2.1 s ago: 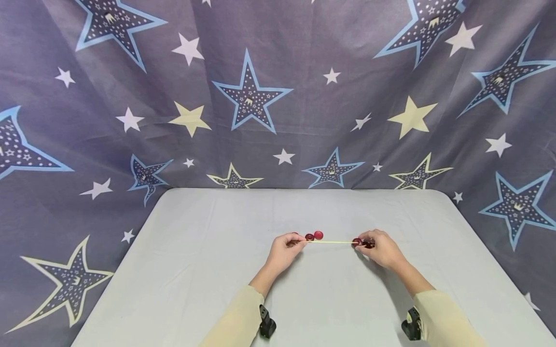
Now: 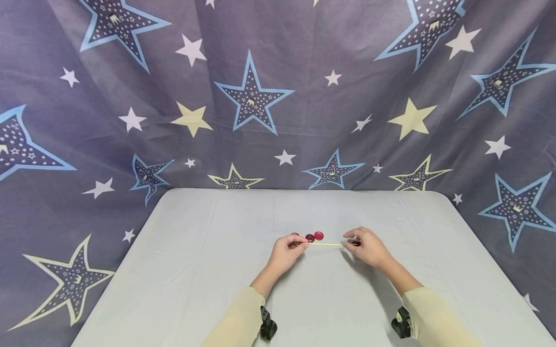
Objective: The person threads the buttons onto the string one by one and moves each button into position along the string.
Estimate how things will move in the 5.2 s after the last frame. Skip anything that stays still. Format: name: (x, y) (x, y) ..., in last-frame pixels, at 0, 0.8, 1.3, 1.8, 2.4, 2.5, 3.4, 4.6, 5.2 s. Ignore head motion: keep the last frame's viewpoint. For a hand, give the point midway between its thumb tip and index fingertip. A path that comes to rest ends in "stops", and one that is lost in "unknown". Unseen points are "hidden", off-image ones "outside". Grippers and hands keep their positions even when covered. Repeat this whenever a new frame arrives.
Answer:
pale yellow string: (335, 245) (327, 246) (322, 246) (324, 246) (321, 247) (321, 247) (316, 245) stops
left hand: (302, 243) (303, 244) (305, 244) (306, 244) (306, 244) (306, 244) (301, 244) (288, 235) (293, 236)
right hand: (338, 240) (324, 242) (314, 243) (310, 246) stops

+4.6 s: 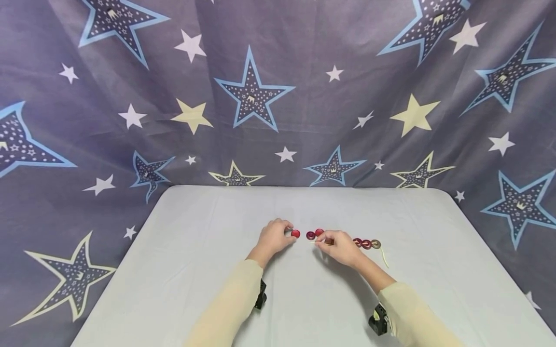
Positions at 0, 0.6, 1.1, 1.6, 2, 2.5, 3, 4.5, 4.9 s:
bright red button: (295, 233) (297, 233) (297, 232) (300, 233) (303, 234) (305, 235) (310, 236) stops
left hand: (288, 233) (294, 234) (295, 233) (296, 232) (298, 233) (300, 235) (305, 235) stops

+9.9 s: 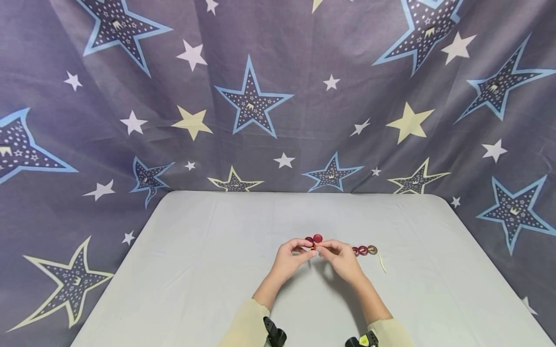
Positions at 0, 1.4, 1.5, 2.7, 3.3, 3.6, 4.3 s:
bright red button: (314, 247) (314, 247) (314, 248) (315, 250) (321, 249) (323, 249) (328, 251)
right hand: (311, 247) (309, 248) (309, 248) (310, 251) (315, 250) (317, 250) (323, 251)

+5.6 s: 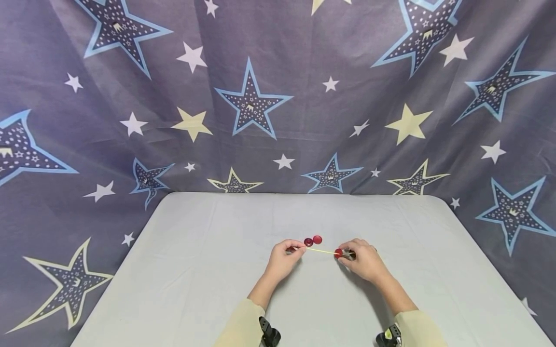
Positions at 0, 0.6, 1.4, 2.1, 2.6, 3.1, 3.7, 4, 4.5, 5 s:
pale yellow string: (325, 252) (329, 251) (331, 252) (332, 251) (332, 252) (328, 253) (319, 254) (318, 253) (314, 255) (310, 254)
bright red button: (339, 253) (343, 252) (347, 253) stops
right hand: (333, 253) (338, 252) (342, 253) (345, 253) (342, 249) (330, 248) (312, 252) (305, 253) (300, 254) (299, 255)

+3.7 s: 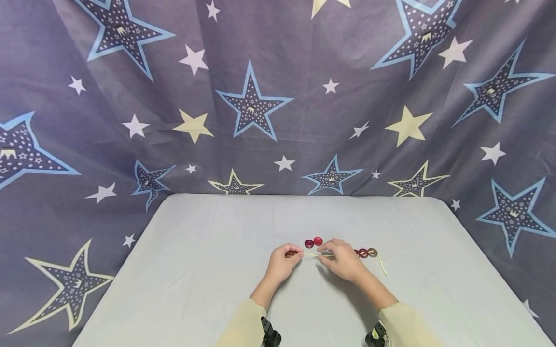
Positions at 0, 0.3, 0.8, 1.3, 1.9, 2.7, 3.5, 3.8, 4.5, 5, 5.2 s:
pale yellow string: (320, 255) (318, 255) (315, 256) (311, 255) (308, 255) (309, 255) (312, 254) (315, 253) stops
left hand: (297, 252) (297, 252) (297, 252) (297, 252) (298, 252) (298, 252) (297, 248) (299, 245) (303, 244) stops
right hand: (312, 253) (305, 254) (300, 256) (300, 256) (298, 254) (301, 255) (307, 254) (310, 253) stops

